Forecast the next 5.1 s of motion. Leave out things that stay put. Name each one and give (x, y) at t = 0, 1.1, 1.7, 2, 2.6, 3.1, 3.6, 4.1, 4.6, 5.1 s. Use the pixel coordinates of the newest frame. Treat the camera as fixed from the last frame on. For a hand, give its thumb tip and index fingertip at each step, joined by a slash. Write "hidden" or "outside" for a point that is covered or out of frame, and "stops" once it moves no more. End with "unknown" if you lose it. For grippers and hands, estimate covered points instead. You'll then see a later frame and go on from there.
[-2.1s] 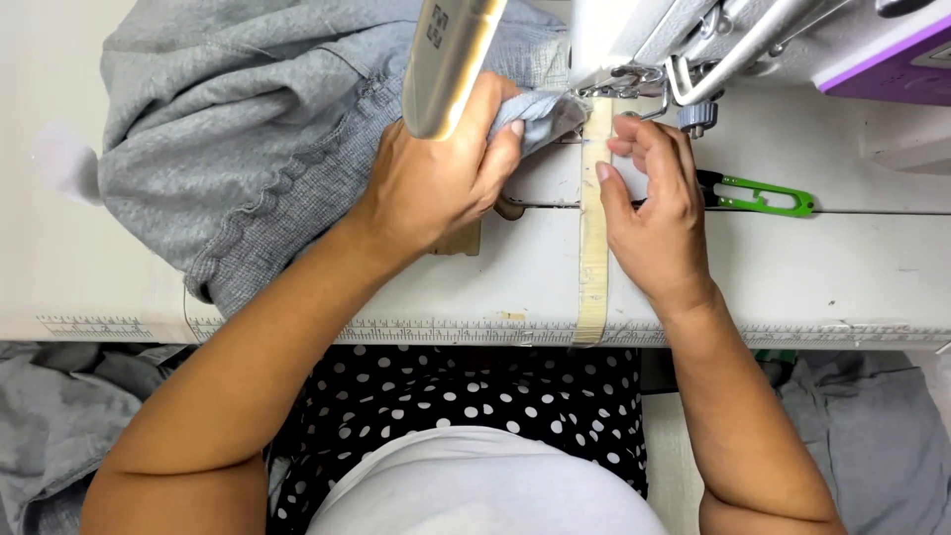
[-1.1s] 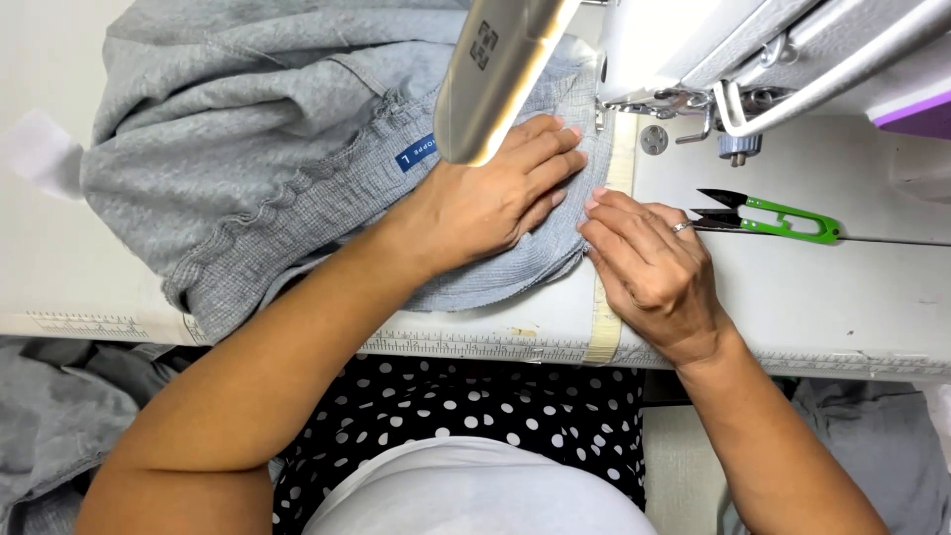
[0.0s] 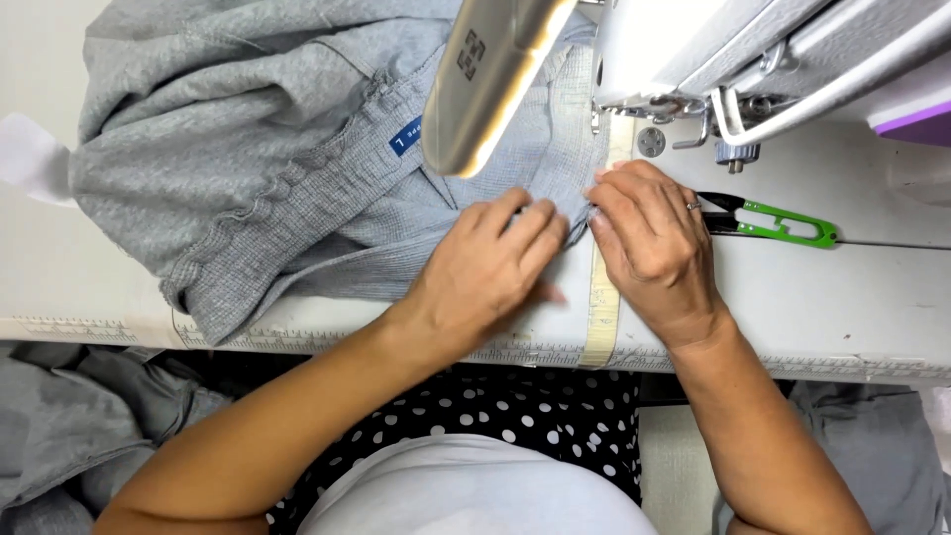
gray shorts with elastic waistband and blue label: (297, 149) (309, 146) (302, 143) (291, 133) (301, 120) (305, 120) (315, 214) (307, 222) (317, 224) (318, 224)
left hand: (562, 292)/(556, 217) (581, 181)/(582, 153) (568, 186)/(583, 148) (560, 162)/(575, 126) (521, 119)/(565, 90) (570, 135)/(579, 98) (531, 270)/(544, 227) (484, 214)/(510, 155) (561, 257)/(535, 158) (562, 272)/(536, 156)
right hand: (598, 204)/(590, 192) (582, 232)/(582, 217) (596, 222)/(584, 222) (593, 203)/(579, 204) (599, 178)/(584, 177) (616, 177)/(589, 172) (607, 220)/(601, 207) (529, 220)/(557, 198) (580, 211)/(568, 190) (589, 203)/(566, 195)

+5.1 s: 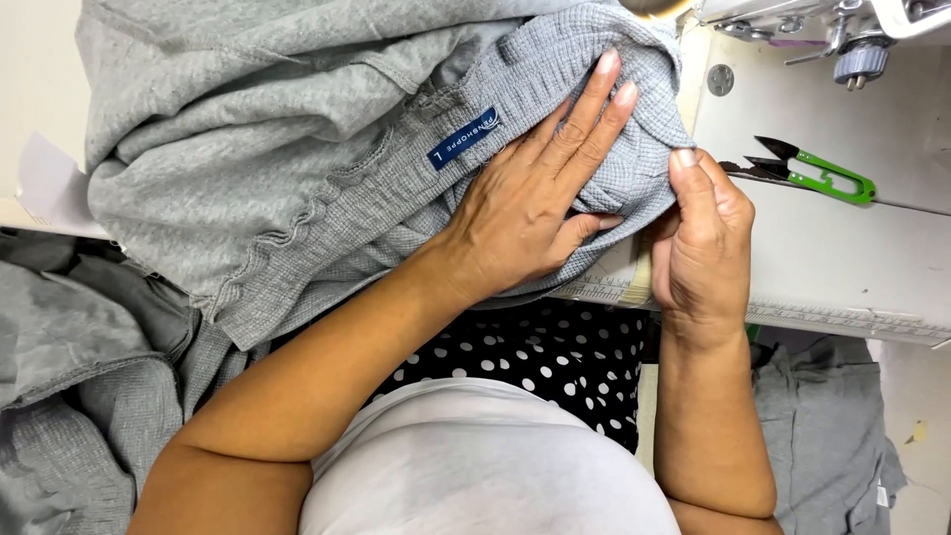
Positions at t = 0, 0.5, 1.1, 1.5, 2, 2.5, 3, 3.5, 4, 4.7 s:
gray shorts with elastic waistband and blue label: (357, 149) (361, 150) (365, 145) (367, 146) (326, 133) (332, 148) (365, 130) (367, 135) (407, 125) (455, 134)
left hand: (614, 228)/(629, 93) (612, 236)/(638, 102) (613, 237)/(624, 93) (613, 237)/(629, 98) (597, 119)/(609, 119) (602, 72)/(530, 102) (590, 103)/(543, 132) (639, 109)/(602, 138) (525, 191)/(460, 61) (482, 154)/(503, 144)
right hand: (676, 154)/(647, 143) (644, 134)/(639, 136) (675, 130)/(645, 132) (684, 134)/(657, 109) (689, 210)/(663, 168) (724, 172)/(706, 161) (735, 179)/(725, 163) (586, 184)/(581, 190) (631, 127)/(631, 163) (671, 116)/(631, 116)

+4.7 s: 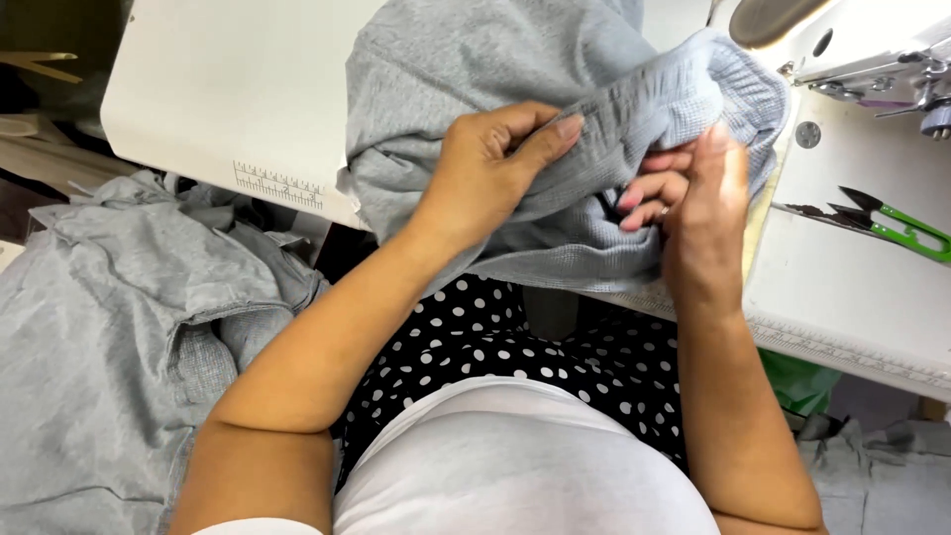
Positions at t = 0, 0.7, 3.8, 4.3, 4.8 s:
gray shorts with elastic waistband and blue label: (550, 134) (575, 140) outside (66, 468) (66, 468)
left hand: (578, 130)/(589, 132) (592, 99)/(607, 61) unknown
right hand: (707, 133)/(675, 147) (627, 157)/(625, 197) (269, 202)/(208, 247) (545, 335)/(527, 325) (676, 444)/(684, 423)

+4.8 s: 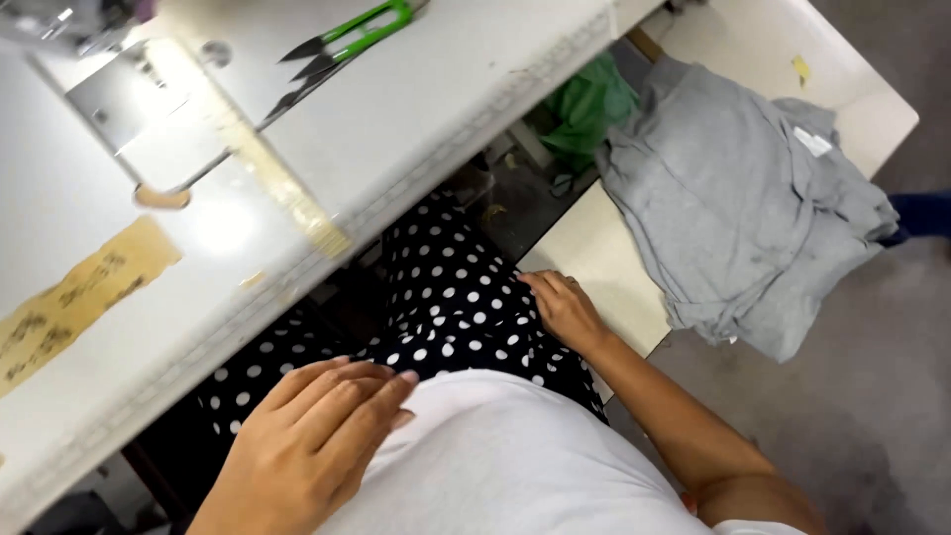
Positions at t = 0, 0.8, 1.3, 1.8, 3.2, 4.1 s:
gray shorts without waistband: (743, 208) (748, 186) (779, 190) (728, 205) hidden outside
left hand: (405, 408)/(406, 376) (371, 353)/(369, 327) (370, 347)/(369, 320) (379, 369)/(379, 334) outside outside
right hand: (537, 287)/(521, 271) (714, 205)/(708, 210) (735, 182)/(724, 198) (711, 219)/(759, 235) (476, 295)/(434, 274) (348, 87)/(337, 36)

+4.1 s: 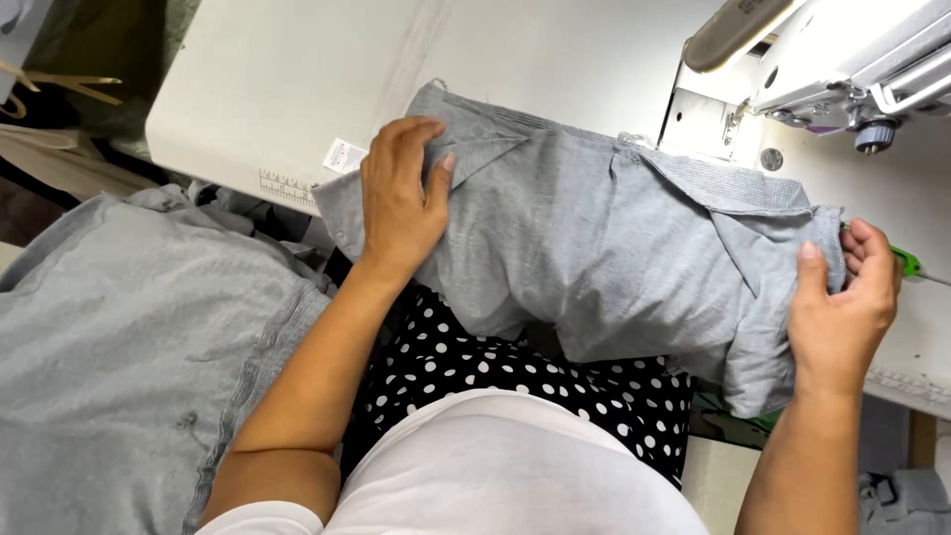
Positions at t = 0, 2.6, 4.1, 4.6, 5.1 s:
gray shorts without waistband: (594, 238) (519, 191) (465, 169) (499, 195) (562, 224)
left hand: (449, 159)/(442, 127) (185, 135)/(180, 130) unknown
right hand: (811, 246)/(854, 224) (677, 196)/(670, 167) (622, 173)/(614, 137) (611, 185)/(604, 151) (661, 170)/(641, 149)

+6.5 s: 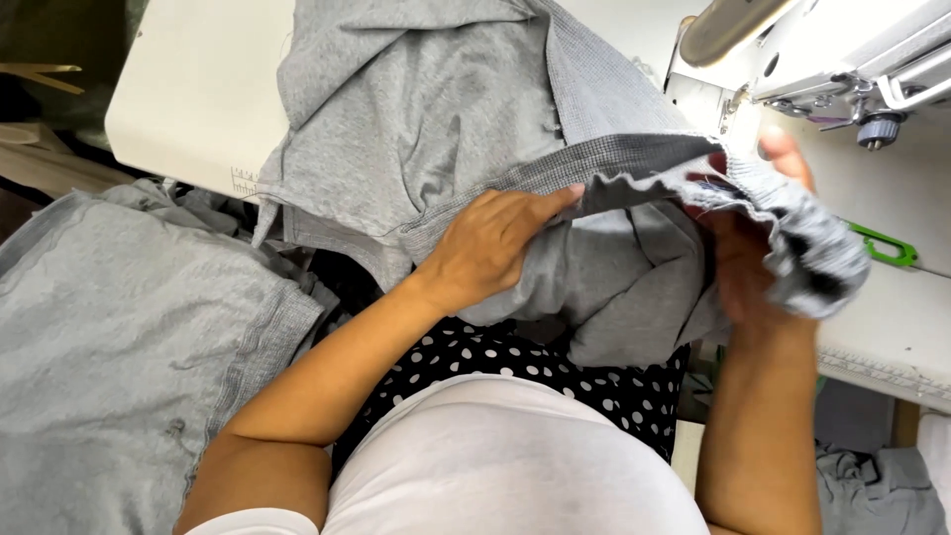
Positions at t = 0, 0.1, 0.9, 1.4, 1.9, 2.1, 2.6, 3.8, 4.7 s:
gray ribbed waistband loop: (684, 163) (700, 187) (610, 261) (627, 228) (663, 241) (676, 249) (746, 261) (693, 252) (667, 241)
left hand: (521, 222)/(573, 191) (510, 228)/(573, 192) (586, 365)/(591, 353) (660, 288)/(680, 227) (635, 251)/(654, 172) (620, 200)/(620, 207) (588, 254)/(617, 196) (608, 175)/(606, 177) (616, 204)/(614, 190)
right hand: (773, 200)/(767, 149) (814, 224)/(795, 204) (668, 246)/(663, 202) (643, 324)/(711, 264) (737, 283)/(714, 281) (752, 283)/(749, 261) (884, 304)/(898, 257) (793, 295)/(829, 341) (646, 211)/(657, 183)

